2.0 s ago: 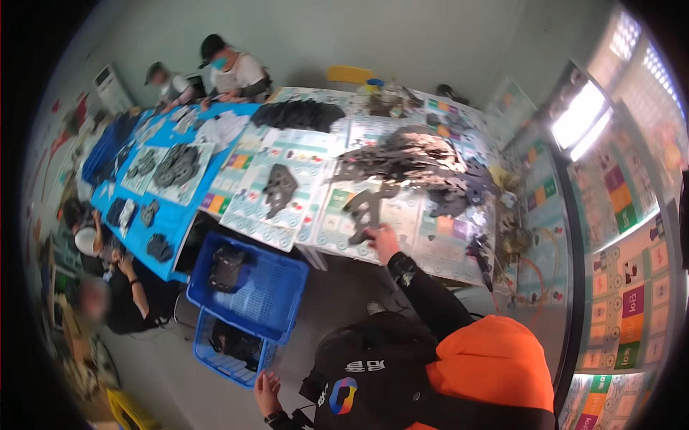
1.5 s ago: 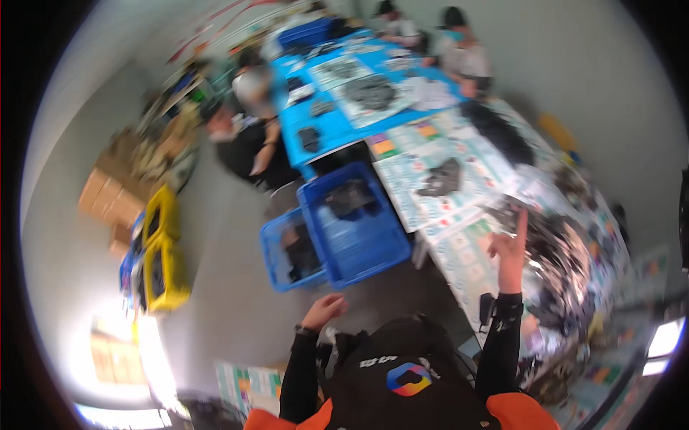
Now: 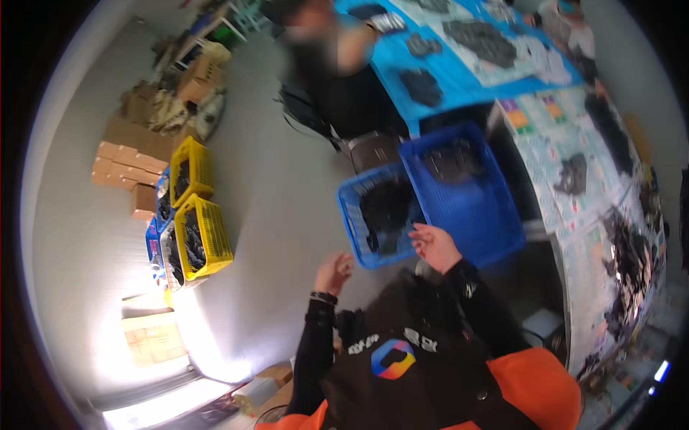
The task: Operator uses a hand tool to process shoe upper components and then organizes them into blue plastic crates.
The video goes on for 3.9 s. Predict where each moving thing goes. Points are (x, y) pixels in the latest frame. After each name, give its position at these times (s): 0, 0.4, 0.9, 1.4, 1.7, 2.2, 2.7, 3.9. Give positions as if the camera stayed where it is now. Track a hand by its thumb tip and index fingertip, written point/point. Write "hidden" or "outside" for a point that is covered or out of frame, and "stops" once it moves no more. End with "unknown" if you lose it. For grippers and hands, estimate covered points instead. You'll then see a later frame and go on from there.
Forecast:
black shoe upper with white mark: (419, 224) (419, 224) (419, 224) (425, 217) (427, 219) hidden hidden (423, 198)
left hand: (338, 254)/(344, 253) (347, 241)/(338, 239) (362, 201)/(350, 199) (373, 207)/(364, 202) (375, 204)/(362, 200) (366, 195)/(371, 202) (369, 209)/(371, 212) (369, 206)/(364, 211)
right hand: (422, 229)/(413, 230) (395, 245)/(393, 249) (393, 220)/(399, 227) (417, 225)/(431, 230) (422, 225)/(432, 231) (405, 217)/(413, 215) (400, 199)/(410, 203) (399, 198)/(409, 203)

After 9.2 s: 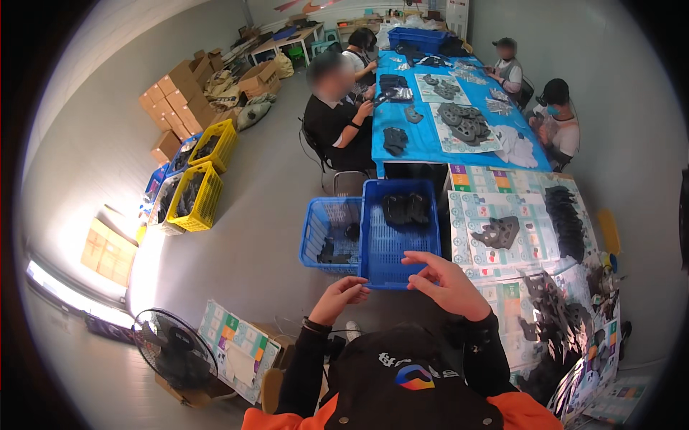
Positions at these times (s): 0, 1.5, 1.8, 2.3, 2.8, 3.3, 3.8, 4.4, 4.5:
small bunch of gray shoe uppers: (333, 254) (333, 254) (333, 254) (333, 254) (333, 254) (335, 260) (336, 258) (349, 239) (356, 238)
left hand: (358, 285)/(365, 282) (298, 257)/(305, 256) (268, 187)/(277, 194) (297, 238)/(294, 240) (327, 247)/(324, 240) (328, 255)/(320, 252) (329, 249)/(328, 249) (325, 258)/(324, 259) (328, 259)/(328, 258)
right hand: (415, 280)/(409, 255) (305, 206)/(321, 186) (287, 169)/(274, 174) (327, 237)/(327, 240) (338, 257)/(347, 259) (337, 267)/(348, 264) (345, 259)/(348, 258) (359, 240)/(364, 238) (361, 243)/(367, 242)

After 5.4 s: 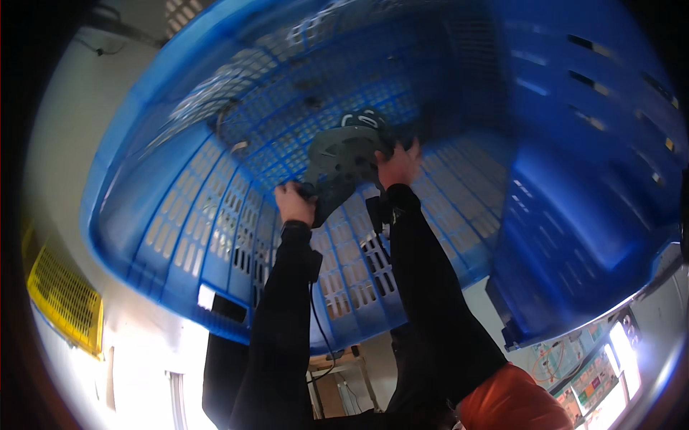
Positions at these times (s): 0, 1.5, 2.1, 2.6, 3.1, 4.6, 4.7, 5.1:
small bunch of gray shoe uppers: (344, 159) outside hidden (638, 340) (655, 294) (655, 294) (655, 294) hidden
black shoe upper with white mark: (366, 123) outside hidden hidden hidden hidden hidden hidden
left hand: (314, 197)/(294, 180) outside unknown
right hand: (381, 152)/(396, 141) outside/(377, 395) unknown

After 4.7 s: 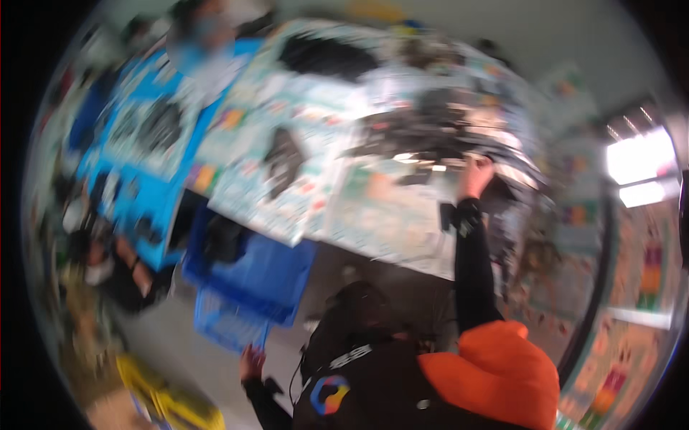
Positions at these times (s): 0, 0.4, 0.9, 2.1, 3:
dark blue plastic crate: (248, 263) (248, 263) (243, 262) (240, 304) (232, 312)
left hand: (248, 346)/(250, 342) (191, 361)/(165, 351) (263, 320)/(252, 318) (253, 346)/(255, 350) (247, 353)/(250, 358)
right hand: (469, 157)/(475, 152) (302, 274)/(295, 268) (290, 255)/(287, 246) (282, 277)/(276, 267) (273, 294)/(268, 285)

